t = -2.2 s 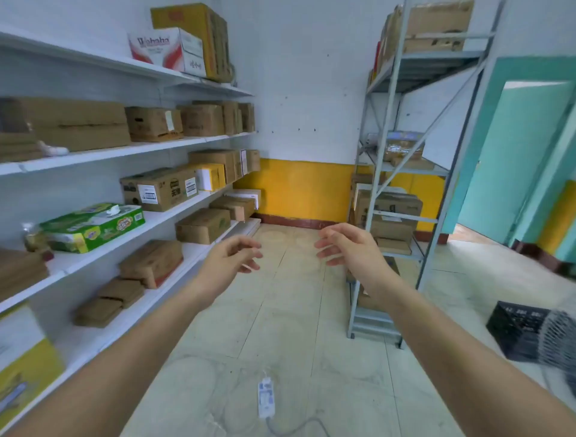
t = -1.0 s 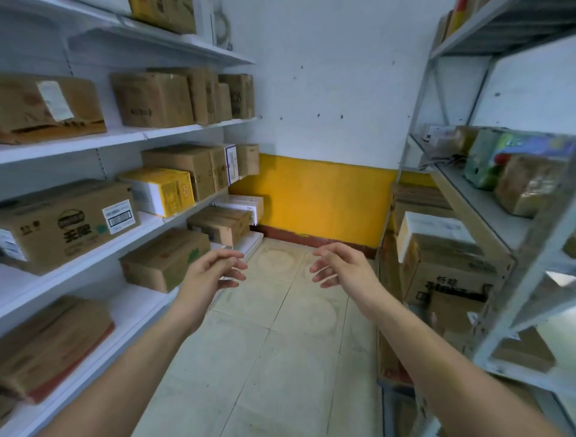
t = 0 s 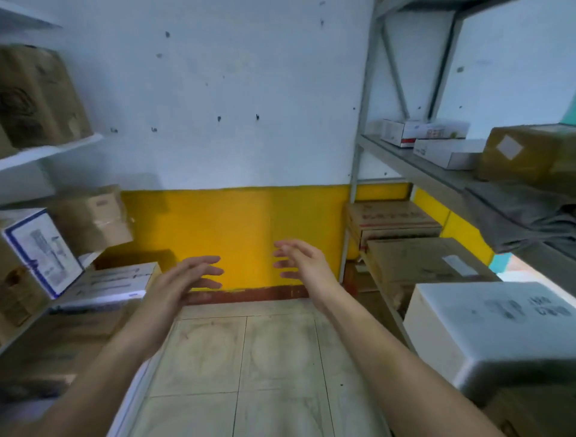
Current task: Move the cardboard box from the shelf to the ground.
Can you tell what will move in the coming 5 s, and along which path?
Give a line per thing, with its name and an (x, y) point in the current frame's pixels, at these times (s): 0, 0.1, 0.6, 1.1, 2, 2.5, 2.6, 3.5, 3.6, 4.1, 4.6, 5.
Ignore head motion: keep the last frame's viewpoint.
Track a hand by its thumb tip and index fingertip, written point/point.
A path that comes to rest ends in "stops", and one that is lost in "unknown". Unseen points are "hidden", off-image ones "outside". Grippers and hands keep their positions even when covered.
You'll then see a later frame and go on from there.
left hand: (212, 264)/(220, 257) (209, 226)/(215, 227) (329, 236)/(334, 241) outside outside outside outside outside outside outside outside outside
right hand: (286, 249)/(276, 246) (271, 226)/(264, 226) (349, 270)/(346, 268) outside outside outside outside outside outside outside outside outside

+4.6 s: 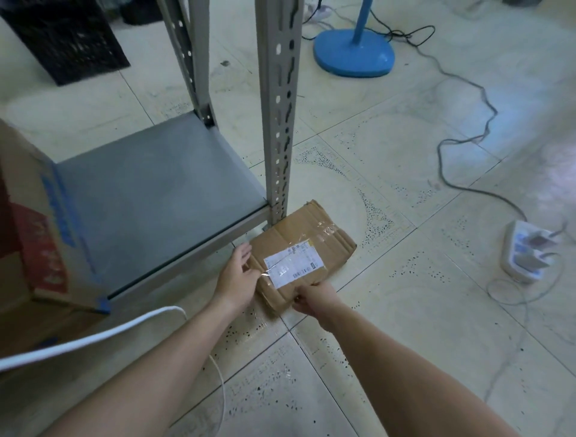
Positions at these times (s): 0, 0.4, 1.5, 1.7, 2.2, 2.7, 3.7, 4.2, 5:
cardboard carton with blue lettering and red patch: (32, 248) (32, 248) (32, 248) outside outside outside (423, 371) (398, 343) (373, 363)
left hand: (254, 272)/(249, 242) (222, 254)/(215, 231) outside outside outside unknown
right hand: (301, 296)/(297, 291) (275, 264)/(283, 254) outside/(30, 269) outside/(34, 280) outside unknown

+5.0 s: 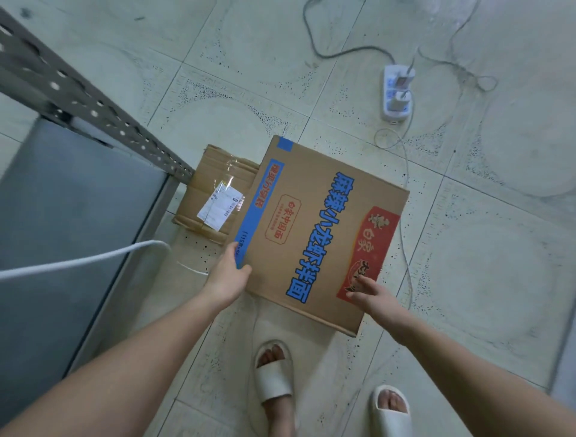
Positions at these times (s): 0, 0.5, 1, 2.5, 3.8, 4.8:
cardboard carton with blue lettering and red patch: (320, 234) (319, 214) stops
left hand: (247, 265)/(238, 241) (205, 271)/(199, 250) unknown
right hand: (348, 297)/(358, 277) (302, 320)/(291, 270) unknown

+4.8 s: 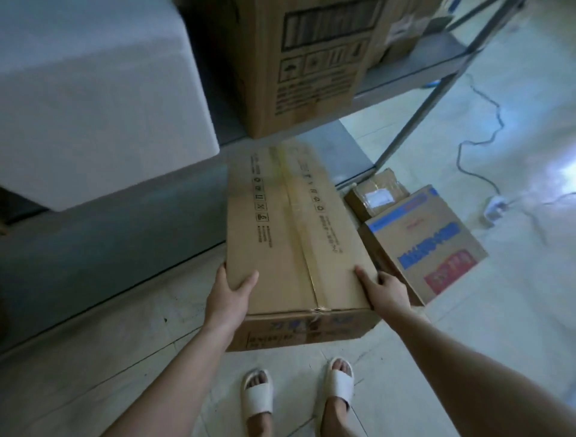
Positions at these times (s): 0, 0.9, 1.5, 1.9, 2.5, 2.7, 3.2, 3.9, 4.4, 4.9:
long taped cardboard box with handling symbols: (292, 239) (478, 263) (462, 237) (438, 231) (431, 222) (422, 223) stops
left hand: (255, 268)/(229, 262) (475, 280)/(442, 254) (440, 221)/(428, 206) (401, 218)/(390, 205) (397, 223)/(383, 212) (418, 224)/(410, 213) (446, 225)/(444, 217) outside unknown
right hand: (356, 265)/(364, 286) (547, 337)/(532, 358) (483, 287)/(476, 304) (437, 272)/(438, 286) (440, 272)/(439, 278) (454, 263)/(449, 269) (496, 231)/(484, 232) (239, 325)/(234, 332) outside outside

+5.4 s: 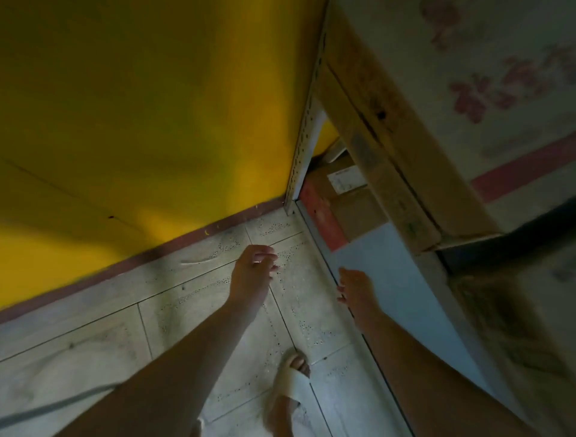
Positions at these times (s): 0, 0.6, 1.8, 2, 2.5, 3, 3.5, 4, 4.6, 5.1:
brown box with red side and white label: (344, 200) (356, 197) (343, 251) (339, 257) (307, 350) outside outside outside outside outside
left hand: (269, 261)/(275, 253) (273, 235)/(278, 230) (316, 263)/(297, 252) (311, 267)/(293, 253) (259, 372)/(246, 340) outside outside outside outside unknown
right hand: (337, 270)/(337, 280) (350, 223)/(356, 228) (344, 298)/(358, 290) (343, 307)/(355, 299) outside/(328, 425) outside outside outside outside unknown

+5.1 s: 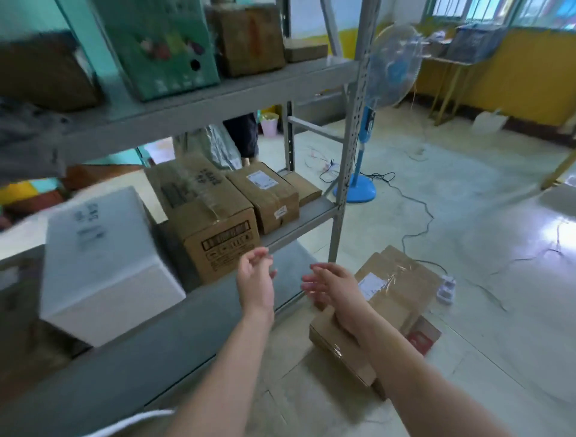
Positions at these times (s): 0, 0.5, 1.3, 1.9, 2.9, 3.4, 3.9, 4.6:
left hand: (267, 261)/(267, 254) (272, 249)/(278, 244) (313, 199)/(307, 194) (301, 182)/(297, 174) outside outside outside unknown
right hand: (318, 273)/(310, 272) (320, 239)/(312, 239) (322, 189)/(323, 186) (296, 170)/(295, 168) outside outside outside outside

